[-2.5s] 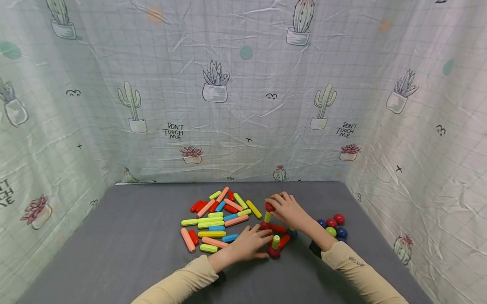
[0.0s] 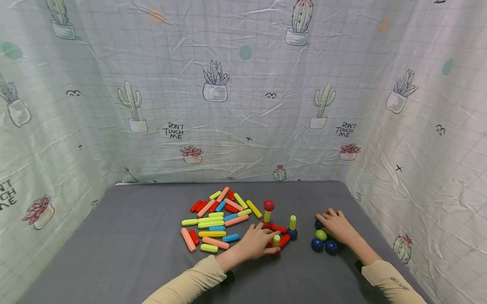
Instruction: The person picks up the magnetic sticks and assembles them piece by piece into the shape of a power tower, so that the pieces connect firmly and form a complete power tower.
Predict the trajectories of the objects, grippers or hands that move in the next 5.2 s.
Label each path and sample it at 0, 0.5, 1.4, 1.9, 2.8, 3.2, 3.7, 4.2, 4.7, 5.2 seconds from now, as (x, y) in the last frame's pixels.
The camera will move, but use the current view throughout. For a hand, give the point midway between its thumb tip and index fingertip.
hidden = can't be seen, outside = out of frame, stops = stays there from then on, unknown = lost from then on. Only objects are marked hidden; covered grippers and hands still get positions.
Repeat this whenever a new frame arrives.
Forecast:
dark blue magnetic ball: (319, 224) (315, 214) (294, 211) stops
dark blue magnetic ball: (317, 244) (317, 244) (317, 244) (317, 244) (317, 244) (316, 244) (314, 244) (309, 238) (288, 231) (279, 232)
right hand: (317, 226) (310, 215) (292, 214) (294, 215) (311, 240) (312, 245) (312, 246) (304, 240) (281, 233) (277, 236)

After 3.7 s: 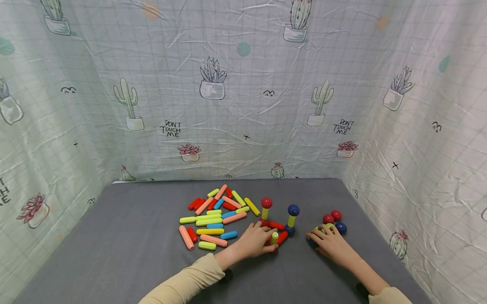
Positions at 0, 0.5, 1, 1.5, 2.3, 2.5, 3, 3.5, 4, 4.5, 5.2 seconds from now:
dark blue magnetic ball: (312, 241) (307, 235) (286, 229) (277, 230) stops
long salmon magnetic stick: hidden hidden hidden hidden (245, 241) (245, 240) (248, 236) (264, 226) (268, 222) stops
left hand: (276, 240) (274, 243) (273, 243) (271, 245) (250, 236) (246, 241) (249, 236) (265, 228) (269, 226) (269, 224) (268, 239)
right hand: (310, 244) (302, 237) (279, 231) (274, 234) (275, 233) (274, 233) (273, 234) (273, 235) (273, 216) (269, 203) (286, 210)

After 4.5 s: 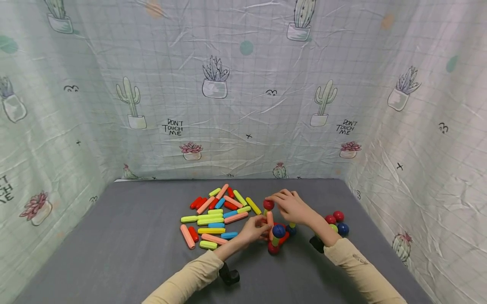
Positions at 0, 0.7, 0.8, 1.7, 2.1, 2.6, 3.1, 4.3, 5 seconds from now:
red magnetic ball: (269, 203) (269, 205) (269, 206) (282, 202) stops
dark blue magnetic ball: hidden (295, 210) (295, 210) (296, 224) (292, 226) stops
dark blue magnetic ball: (279, 231) (279, 231) (279, 232) (263, 218) (261, 215) stops
long salmon magnetic stick: (236, 217) (236, 217) (236, 217) (236, 217) (239, 217) (242, 218) (241, 203) hidden (274, 231)
left hand: (270, 224) (269, 239) (269, 239) (249, 220) (243, 215) (237, 222) (240, 209) (273, 229) (245, 211)
right hand: (271, 204) (287, 210) (290, 213) (301, 233) (298, 223) (294, 215) (291, 213) (289, 224) (299, 206)

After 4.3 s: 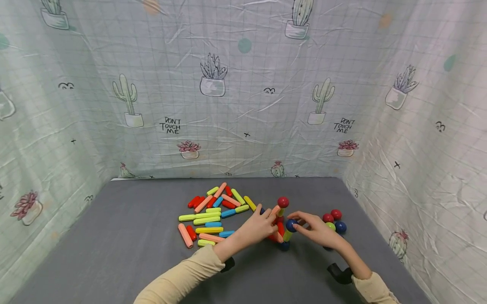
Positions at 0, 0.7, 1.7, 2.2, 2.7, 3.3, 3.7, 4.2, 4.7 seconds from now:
red magnetic ball: (283, 202) (283, 202) (289, 223) stops
dark blue magnetic ball: (291, 225) (291, 225) (260, 227) stops
dark blue magnetic ball: (260, 215) (260, 215) (269, 202) stops
long salmon magnetic stick: (275, 211) (275, 211) (276, 221) stops
long salmon magnetic stick: hidden (273, 231) (265, 216) stops
long yellow magnetic stick: (250, 203) (250, 203) (252, 205) (253, 206) (257, 203) (263, 200) (274, 218) (282, 225) (286, 233)
left hand: (272, 228) (244, 211) (256, 203) (254, 211) (252, 209) (267, 205) (277, 221) (283, 228) (283, 235)
right hand: (289, 224) (298, 205) (295, 220) (293, 211) (293, 216) (290, 218) stops

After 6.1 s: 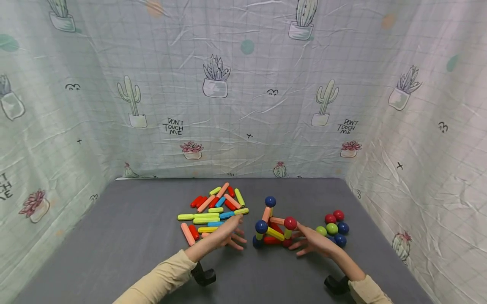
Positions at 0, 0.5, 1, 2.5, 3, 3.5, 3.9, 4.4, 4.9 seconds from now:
red magnetic ball: (290, 223) (285, 221) (286, 223) (286, 223) (286, 223) (286, 221) (285, 221) (286, 221) (274, 227)
dark blue magnetic ball: (261, 226) (256, 222) (257, 224) (257, 224) (257, 224) (257, 224) (257, 224) (257, 224) (255, 207)
dark blue magnetic ball: (270, 201) (268, 198) (270, 200) (270, 200) (270, 200) (270, 200) (270, 200) (270, 200) (285, 205)
long yellow magnetic stick: (275, 234) (271, 231) (271, 232) (271, 232) (271, 232) (271, 232) (271, 232) (271, 232) (263, 228)
short lime magnetic stick: (216, 209) (216, 209) (216, 209) (262, 210) (271, 218) (274, 221) (271, 220) (270, 220) (264, 215)
left hand: (242, 217) (243, 223) (222, 210) (263, 214) (270, 221) (272, 223) (264, 215) (245, 219) (244, 205)
right hand: (292, 227) (288, 227) (293, 217) (287, 216) (286, 217) (283, 222) (284, 223) (287, 220) (282, 227)

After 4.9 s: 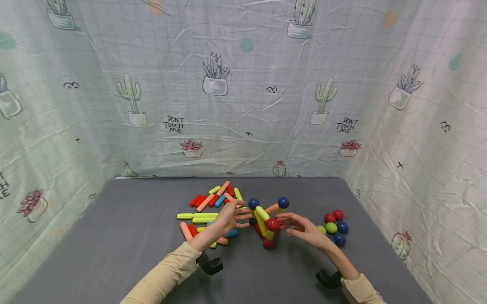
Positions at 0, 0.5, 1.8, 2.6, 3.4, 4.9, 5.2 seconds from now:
red magnetic ball: (272, 225) (252, 222) (251, 224) hidden hidden (259, 202) (260, 202)
dark blue magnetic ball: (253, 203) (260, 200) (260, 200) (260, 200) (260, 200) (285, 217) hidden
dark blue magnetic ball: (283, 203) (283, 219) (282, 221) (282, 221) (280, 219) (256, 228) (256, 228)
long salmon magnetic stick: (272, 209) hidden (271, 220) (271, 220) hidden (269, 234) (270, 233)
long yellow magnetic stick: (261, 225) hidden hidden hidden hidden (269, 219) (270, 219)
short lime magnetic stick: (263, 213) (256, 210) (257, 208) (257, 208) (257, 208) (272, 209) (271, 208)
short blue magnetic stick: hidden hidden (218, 228) (264, 217) (270, 219) (258, 213) (258, 213)
left hand: (243, 202) (244, 197) (216, 226) (263, 220) (267, 222) (247, 198) (242, 213)
right hand: (280, 224) (263, 229) (282, 220) (282, 219) (278, 218) (263, 229) (275, 219)

